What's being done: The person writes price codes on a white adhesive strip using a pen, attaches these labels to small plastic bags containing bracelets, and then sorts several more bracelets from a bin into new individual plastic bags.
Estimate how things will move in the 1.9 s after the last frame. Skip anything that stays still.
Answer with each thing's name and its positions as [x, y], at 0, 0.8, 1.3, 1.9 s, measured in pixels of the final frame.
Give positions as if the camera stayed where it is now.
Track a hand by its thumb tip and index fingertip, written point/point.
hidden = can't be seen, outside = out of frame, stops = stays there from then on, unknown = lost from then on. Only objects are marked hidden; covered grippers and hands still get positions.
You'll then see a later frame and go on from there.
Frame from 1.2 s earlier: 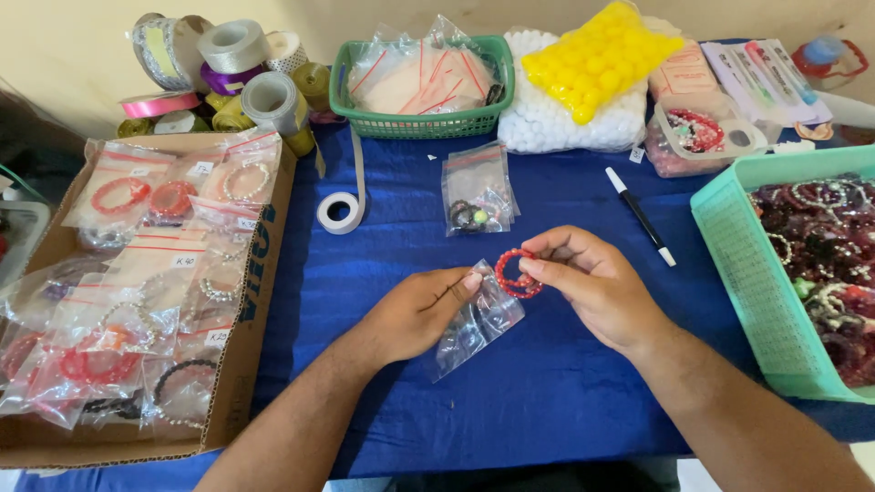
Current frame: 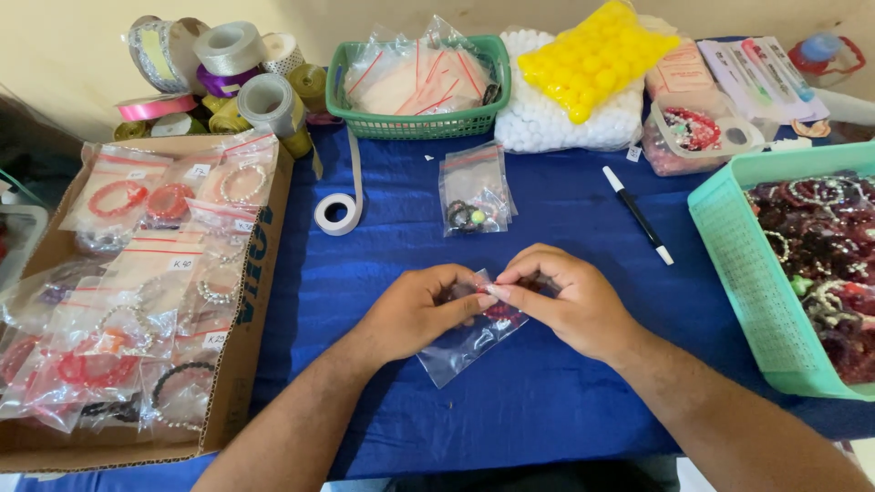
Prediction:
red beaded bracelet: [499, 306] [468, 340] [486, 340] [503, 362]
small clear zip bag: [468, 336] [475, 313] [487, 309] [505, 336]
left hand: [486, 303]/[486, 294] [466, 272]/[472, 273] [463, 269]/[471, 275] [477, 277]/[497, 279]
right hand: [507, 291]/[503, 284] [510, 284]/[508, 264] [515, 273]/[515, 279] [502, 292]/[498, 291]

